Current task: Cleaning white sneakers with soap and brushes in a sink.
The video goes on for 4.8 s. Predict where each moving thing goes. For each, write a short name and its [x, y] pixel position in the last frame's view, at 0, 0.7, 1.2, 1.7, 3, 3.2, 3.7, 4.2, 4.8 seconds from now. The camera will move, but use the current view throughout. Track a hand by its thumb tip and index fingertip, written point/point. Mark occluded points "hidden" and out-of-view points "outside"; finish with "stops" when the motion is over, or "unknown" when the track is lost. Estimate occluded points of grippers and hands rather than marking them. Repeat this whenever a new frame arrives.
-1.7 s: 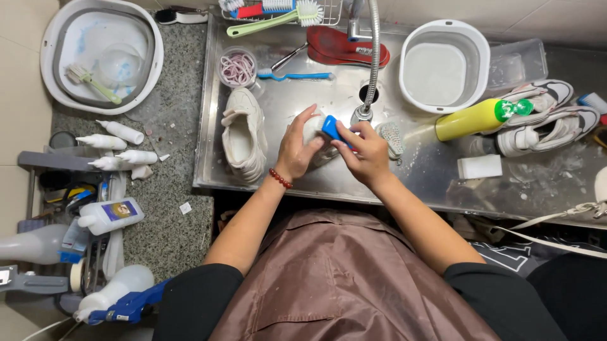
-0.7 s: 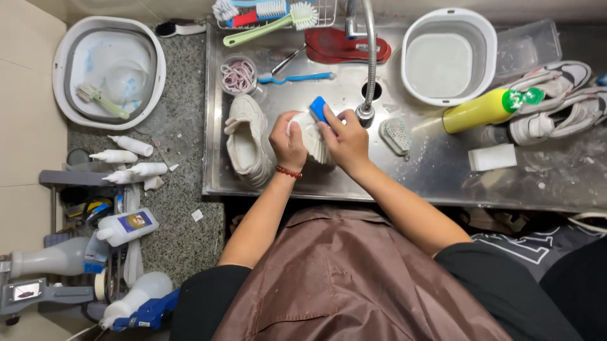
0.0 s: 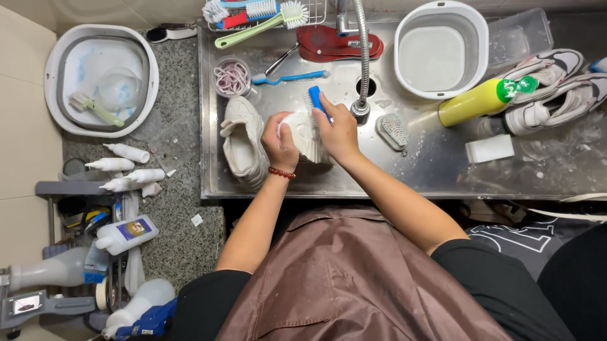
white sneaker with blue logo: [306, 137] [303, 136] [300, 135] [300, 137] [319, 141] [319, 142] [322, 148] [339, 144] [346, 160]
blue and red scrub brush: [320, 105] [317, 110] [324, 147] [304, 131] [333, 152] [324, 141] [329, 124] [360, 155] [386, 146]
left hand: [284, 122]/[290, 114] [285, 119]/[290, 112] [276, 116]/[285, 111] [279, 120]/[290, 118] [297, 122]/[310, 118] [296, 121]/[307, 119] [304, 126]/[315, 124] [327, 132]/[332, 119] [373, 182]/[370, 143]
right hand: [316, 115]/[320, 96] [315, 123]/[320, 103] [321, 154]/[321, 132] [309, 143]/[309, 124] [328, 158]/[329, 137] [326, 151]/[327, 130] [328, 147]/[327, 126] [353, 167]/[357, 147] [381, 169]/[378, 151]

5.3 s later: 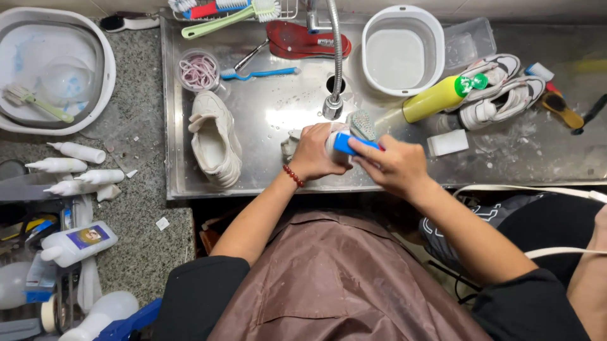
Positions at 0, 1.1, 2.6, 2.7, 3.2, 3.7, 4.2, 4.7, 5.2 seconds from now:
white sneaker with blue logo: [319, 147] [295, 150] [272, 153] [272, 158] [269, 163] [269, 158] [286, 159] [291, 165] [294, 163]
blue and red scrub brush: [355, 146] [305, 130] [291, 134] [266, 140] [267, 144] [281, 137] [314, 140] [315, 150] [316, 138]
left hand: [349, 171]/[344, 132] [296, 145]/[283, 126] [263, 154]/[252, 137] [262, 156]/[252, 139] [260, 160]/[250, 142] [258, 157]/[246, 144] [266, 164]/[259, 151] [274, 165]/[267, 153] [276, 165]/[268, 154]
right hand: [355, 161]/[348, 143] [311, 143]/[306, 127] [287, 142]/[280, 129] [282, 145]/[274, 132] [280, 145]/[273, 134] [288, 145]/[281, 131] [315, 147]/[313, 133] [319, 158]/[311, 144] [315, 143]/[310, 133]

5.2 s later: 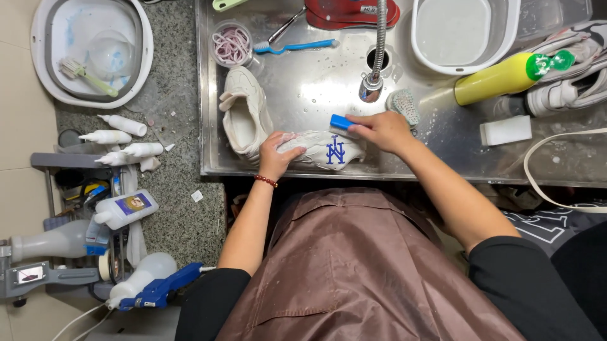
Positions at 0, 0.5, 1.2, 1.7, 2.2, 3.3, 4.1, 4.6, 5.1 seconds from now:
white sneaker with blue logo: [322, 150] [321, 150] [320, 148] [321, 147] [323, 147] [334, 142] stops
blue and red scrub brush: [348, 125] [348, 126] [337, 135] [359, 138] [364, 135] [355, 134] [360, 118] [360, 119] [345, 120]
left hand: [303, 150]/[296, 139] [302, 147]/[295, 139] [300, 142]/[295, 135] [298, 140]/[295, 134] [299, 140]/[296, 134] [320, 139]/[317, 134] [323, 143]/[319, 135] stops
right hand: [346, 131]/[342, 119] [345, 135]/[343, 122] [347, 144]/[342, 129] [360, 148]/[354, 135] [363, 144]/[361, 131] [362, 138]/[365, 124] [360, 128]/[363, 113] [357, 130]/[358, 115] [348, 130]/[350, 118]

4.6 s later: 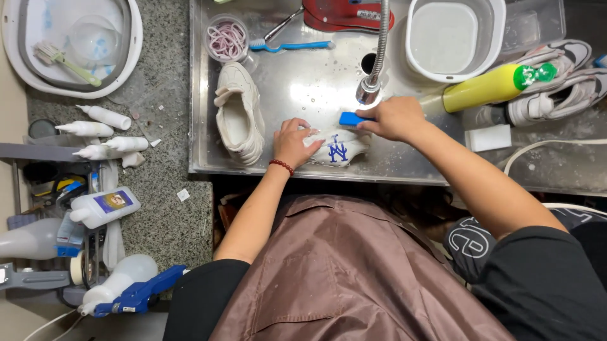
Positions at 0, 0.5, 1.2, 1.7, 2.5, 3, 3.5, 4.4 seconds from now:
blue and red scrub brush: [358, 119] [342, 120] [375, 119] [379, 118] [363, 132] [363, 124] [346, 125] [361, 128]
left hand: [320, 143]/[316, 134] [323, 142]/[318, 134] [323, 141]/[318, 134] [324, 140]/[319, 133] [321, 136]/[316, 133] [320, 139]/[315, 133] [324, 139]/[318, 132] [314, 171]/[303, 119]
right hand: [355, 130]/[355, 116] [346, 130]/[348, 119] [370, 126]/[375, 112] [370, 131]/[376, 116] [369, 135]/[375, 122] [366, 133]/[369, 116] [354, 137]/[352, 120] [357, 143]/[361, 125]

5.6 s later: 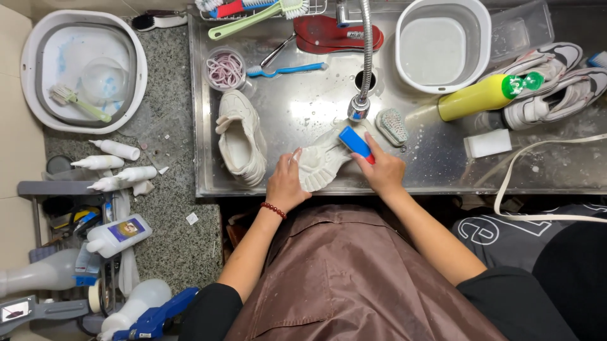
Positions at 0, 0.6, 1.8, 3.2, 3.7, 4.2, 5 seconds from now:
white sneaker with blue logo: [330, 154] [344, 154] [285, 168] [303, 163] [306, 161] [306, 165] [311, 161]
blue and red scrub brush: [358, 146] [394, 148] [312, 157] [327, 155] [328, 160] [318, 151] [321, 146]
left hand: [309, 193]/[300, 150] [336, 170]/[333, 136] [280, 192]/[265, 147] [296, 184]/[283, 141] [295, 184]/[281, 141] [296, 187]/[284, 146] [302, 184]/[287, 143]
right hand: [358, 154]/[370, 136] [400, 142]/[383, 158] [311, 172]/[311, 141] [320, 166]/[319, 149] [330, 168]/[325, 157] [326, 163]/[323, 146] [324, 161]/[322, 142]

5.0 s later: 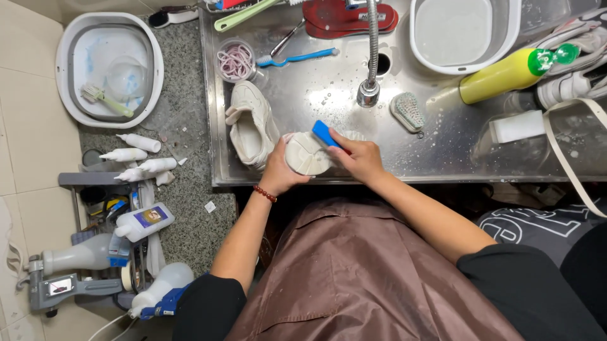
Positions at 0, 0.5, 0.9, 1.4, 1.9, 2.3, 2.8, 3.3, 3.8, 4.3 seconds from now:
white sneaker with blue logo: [320, 152] [317, 139] [322, 145] [329, 136] [318, 140] [318, 144] [312, 149] stops
blue and red scrub brush: [328, 137] [338, 153] [340, 155] [320, 151] [377, 151] stops
yellow bottle with green cap: [507, 75] [507, 75] [507, 75] [507, 75] [507, 75] [507, 75] [497, 79] [438, 136] [422, 131] [422, 143]
left hand: [311, 176]/[294, 135] [306, 163]/[285, 123] [314, 166]/[294, 126] [316, 160]/[298, 123] [315, 165]/[301, 121] [316, 169]/[298, 128] [312, 175]/[294, 133] [313, 170]/[294, 127] stops
right hand: [332, 152]/[330, 133] [341, 165]/[338, 148] [339, 165]/[337, 147] [328, 167]/[324, 148] [385, 141]/[372, 152] [404, 133]/[410, 129] [479, 78]/[500, 73] [435, 133]/[430, 127] [420, 128]/[419, 126] [429, 140]/[420, 131]

